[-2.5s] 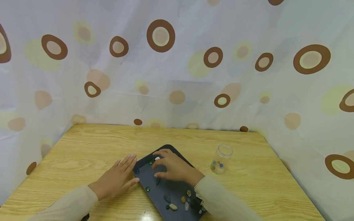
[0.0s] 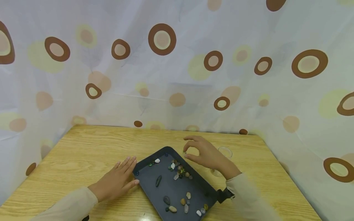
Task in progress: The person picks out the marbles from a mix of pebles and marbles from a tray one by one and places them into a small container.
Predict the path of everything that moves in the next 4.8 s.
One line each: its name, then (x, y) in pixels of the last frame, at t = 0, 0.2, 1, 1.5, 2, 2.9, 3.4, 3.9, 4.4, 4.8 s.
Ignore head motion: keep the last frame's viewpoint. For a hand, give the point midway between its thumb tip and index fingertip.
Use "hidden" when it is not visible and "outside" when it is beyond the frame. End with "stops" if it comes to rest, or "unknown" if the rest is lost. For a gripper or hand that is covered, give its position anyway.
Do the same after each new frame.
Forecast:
clear greenish marble: (185, 153) (204, 148) (226, 150) hidden hidden hidden hidden hidden hidden hidden
right hand: (188, 154) (205, 149) (228, 149) (228, 150) (227, 150) (227, 150) (205, 148) (163, 158) (148, 169) (145, 171)

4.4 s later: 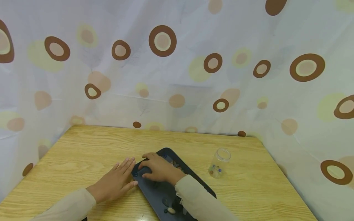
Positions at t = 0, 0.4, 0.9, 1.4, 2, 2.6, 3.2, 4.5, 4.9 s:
light blue marble: (136, 175) (136, 175) (136, 175) hidden hidden (163, 151) (218, 146) hidden hidden
right hand: (146, 170) (144, 172) (142, 172) (142, 174) (143, 173) (168, 152) (220, 146) (227, 150) (226, 150)

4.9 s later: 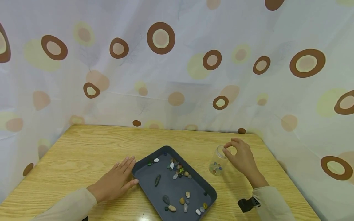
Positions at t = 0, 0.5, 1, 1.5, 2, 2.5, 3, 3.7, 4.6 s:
pale glass marble: hidden hidden hidden hidden (181, 173) (183, 170) (196, 155) (225, 150) hidden
right hand: (226, 148) (206, 146) (188, 167) (186, 172) (186, 172) (187, 168) (199, 154) (226, 150) (227, 150)

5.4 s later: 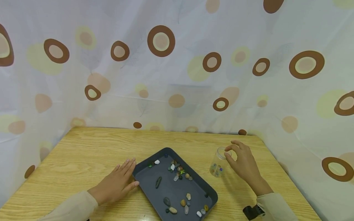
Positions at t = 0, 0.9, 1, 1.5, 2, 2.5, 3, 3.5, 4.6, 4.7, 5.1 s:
yellow marble: (181, 171) (181, 171) (181, 171) (181, 171) (181, 171) hidden hidden hidden (217, 147) (221, 148) hidden
right hand: (227, 152) (192, 146) (187, 148) (182, 162) (184, 170) (185, 170) (185, 169) (187, 170) (219, 148) (223, 149) (227, 150)

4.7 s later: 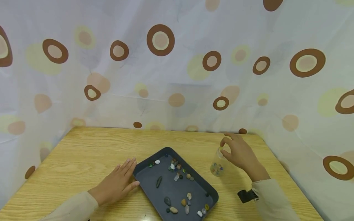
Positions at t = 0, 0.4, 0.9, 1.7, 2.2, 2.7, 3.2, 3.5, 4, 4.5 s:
right hand: (224, 148) (227, 149) (227, 150) (221, 148) (192, 156) (186, 166) (185, 164) (185, 163) (183, 163) (186, 158)

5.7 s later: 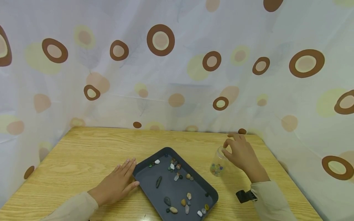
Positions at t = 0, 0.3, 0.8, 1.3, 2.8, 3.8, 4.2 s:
right hand: (226, 148) (225, 150) (225, 150) (223, 148) (179, 164) (181, 167) (183, 158)

